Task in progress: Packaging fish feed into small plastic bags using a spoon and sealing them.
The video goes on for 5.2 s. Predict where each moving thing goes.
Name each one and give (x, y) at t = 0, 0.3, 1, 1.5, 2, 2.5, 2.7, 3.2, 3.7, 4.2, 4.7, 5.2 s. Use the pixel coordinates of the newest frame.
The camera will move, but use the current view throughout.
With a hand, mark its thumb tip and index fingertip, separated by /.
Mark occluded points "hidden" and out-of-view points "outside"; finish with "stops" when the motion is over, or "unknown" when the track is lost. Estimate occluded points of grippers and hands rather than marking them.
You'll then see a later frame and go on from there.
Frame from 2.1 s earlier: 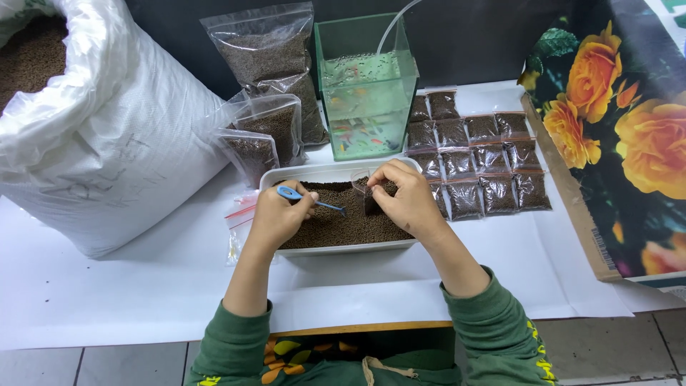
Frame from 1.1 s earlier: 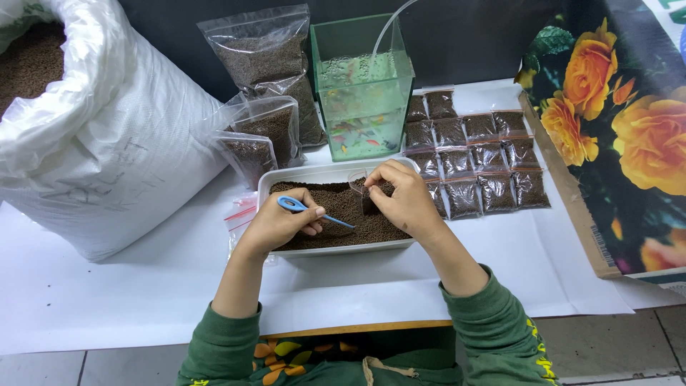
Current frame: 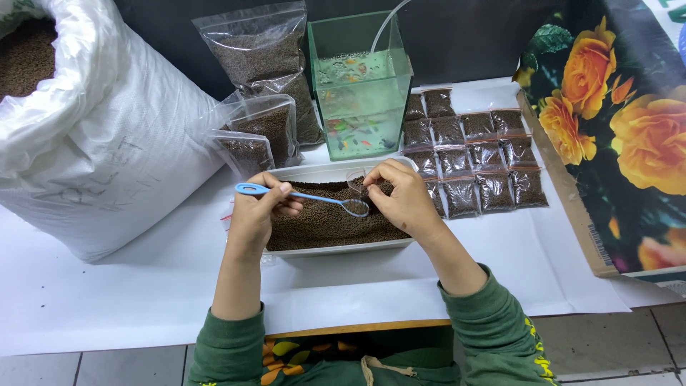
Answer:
blue plastic spoon: (302, 196) (297, 187) (302, 184) (276, 183) (311, 205) (321, 218) (319, 217) (314, 205) (299, 188) (296, 180) (299, 183) (273, 183)
left hand: (288, 184)/(286, 191) (280, 178)/(277, 187) (291, 187)/(287, 187) (264, 174)/(263, 181) (314, 200)/(309, 205) (325, 215)/(320, 216) (325, 213)/(317, 215) (306, 192)/(301, 198) (281, 178)/(277, 188) (278, 174)/(276, 182) (288, 184)/(283, 185) (248, 172)/(252, 184)

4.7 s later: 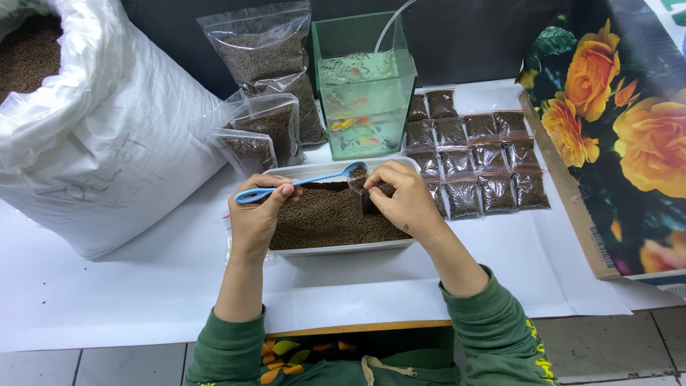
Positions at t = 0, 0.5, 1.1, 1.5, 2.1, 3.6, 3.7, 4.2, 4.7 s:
blue plastic spoon: (302, 182) (276, 181) (314, 202) (321, 213) (308, 198) (292, 204) stops
small clear zip bag of feed: (368, 194) (367, 194) (366, 194) (367, 194) (367, 194) (354, 201) stops
left hand: (292, 183)/(286, 184) (252, 170)/(256, 182) (314, 195)/(310, 200) (326, 208)/(319, 211) (301, 186)/(295, 193) (357, 218)/(350, 178) (357, 213)/(353, 176) (340, 199)/(350, 174) (349, 207)/(352, 190)
right hand: (373, 189)/(367, 190) (373, 191)/(367, 189) (373, 191)/(368, 189) (372, 191)/(368, 190) (374, 189)/(368, 188) (357, 199)/(352, 196) (358, 200)/(352, 199) (365, 185)/(359, 164) (358, 190)/(357, 190)

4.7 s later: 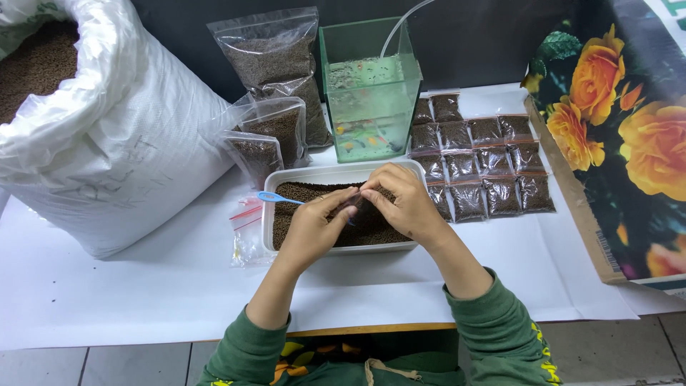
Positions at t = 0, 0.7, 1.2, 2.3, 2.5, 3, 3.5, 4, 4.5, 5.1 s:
small clear zip bag of feed: (359, 207) (357, 211) (357, 211) (357, 211) (356, 213) (357, 214) (357, 210) (353, 206) (346, 210) (345, 214)
left hand: (354, 209)/(357, 192) (348, 207)/(346, 205) (353, 210)/(349, 206) (348, 207)/(348, 205) (348, 210)/(348, 208) (349, 207)/(349, 207) (346, 204)/(344, 204) (339, 198)/(343, 199) (330, 192)/(335, 197) (336, 196)/(342, 203)
right hand: (364, 191)/(362, 192) (361, 200)/(362, 200) (361, 200)/(361, 201) (361, 200)/(361, 201) (357, 208)/(359, 206) (357, 204)/(359, 204) (359, 198)/(361, 201) (357, 200)/(366, 201) (355, 201)/(367, 209) (354, 205)/(368, 214)

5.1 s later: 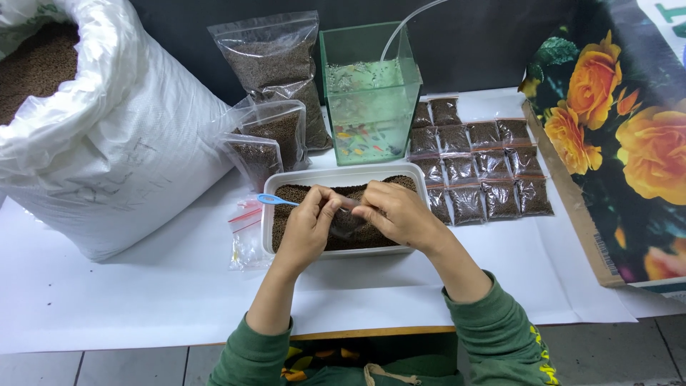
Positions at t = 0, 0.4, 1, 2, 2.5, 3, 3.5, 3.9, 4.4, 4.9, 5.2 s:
small clear zip bag of feed: (346, 217) (353, 219) (357, 216) (357, 203) (369, 187) (491, 113) (472, 100) (477, 105) stops
small clear zip bag with red strip: hidden hidden hidden hidden hidden hidden hidden hidden hidden (245, 223) (204, 217)
left hand: (337, 198)/(343, 205) (349, 205)/(349, 210) (367, 237)/(361, 203) (349, 214)/(338, 198) (348, 206)/(334, 181) (353, 216)/(353, 212) (354, 214)/(354, 209) (353, 213)/(353, 210) (302, 216)/(305, 218) (251, 244)/(246, 245) (213, 221)/(209, 223)
right hand: (355, 208)/(369, 216) (356, 207)/(356, 214) (362, 196)/(362, 201) (357, 219)/(347, 192) (371, 192)/(367, 176) (502, 115)/(504, 112) (465, 117)/(470, 106) (464, 96)/(457, 100) (347, 196)/(346, 169) (349, 203)/(346, 177) (349, 203)/(347, 179)

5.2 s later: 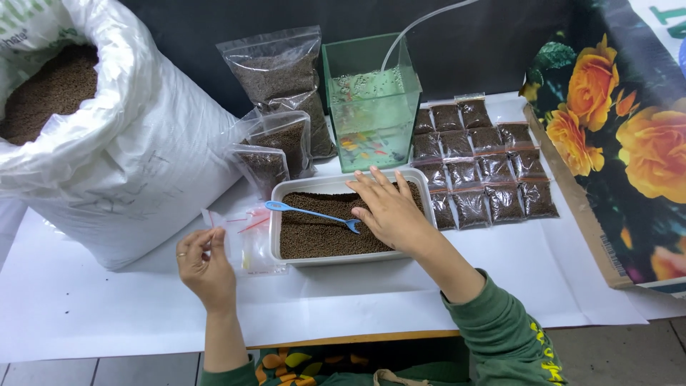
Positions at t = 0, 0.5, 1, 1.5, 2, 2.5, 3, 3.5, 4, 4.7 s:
small clear zip bag with red strip: (212, 226) (353, 204) (358, 195) (359, 199) (359, 205) (356, 203) (355, 203) (357, 210) (363, 203) (364, 212)
left hand: (222, 229)/(217, 232) (342, 212)/(347, 214) (366, 201)/(356, 202) (358, 198)/(355, 207) (360, 205)/(354, 213) (351, 207)/(346, 214) (359, 210)/(361, 179) (342, 199)/(353, 192) (345, 209)/(357, 192) (349, 215)/(359, 196)
right hand: (352, 208)/(349, 185) (361, 198)/(360, 178) (365, 200)/(363, 199) (361, 206)/(364, 207) (366, 199)/(368, 205) (370, 206)/(356, 206) (368, 209)/(350, 194) (357, 228)/(360, 219) (364, 207)/(358, 181) (367, 204)/(363, 199)

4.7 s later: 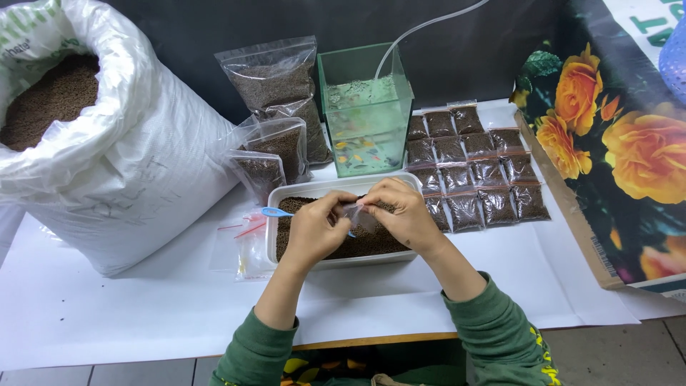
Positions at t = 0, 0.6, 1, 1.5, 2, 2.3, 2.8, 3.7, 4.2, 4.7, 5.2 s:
blue plastic spoon: (294, 216) (294, 216) (309, 217) (332, 212) (317, 210) (324, 213) (321, 216) (307, 211) (304, 214) (321, 236) (331, 228)
left hand: (345, 218)/(355, 199) (342, 212)/(340, 183) (275, 211)/(267, 201) (328, 216)/(323, 199) (313, 213)/(312, 206) (320, 215)/(319, 207) (326, 219)/(322, 213) (300, 214)/(294, 208) (298, 215)/(300, 214) (316, 240)/(316, 234) (328, 233)/(328, 230)
right hand: (362, 207)/(359, 202) (362, 203)/(355, 203) (364, 200)/(359, 199) (365, 200)/(360, 199) (365, 199)/(360, 199) (363, 199)/(359, 200) (364, 198)/(359, 196) (366, 207)/(361, 205) (367, 204)/(359, 201) (373, 209)/(354, 203) (364, 223)/(367, 222)

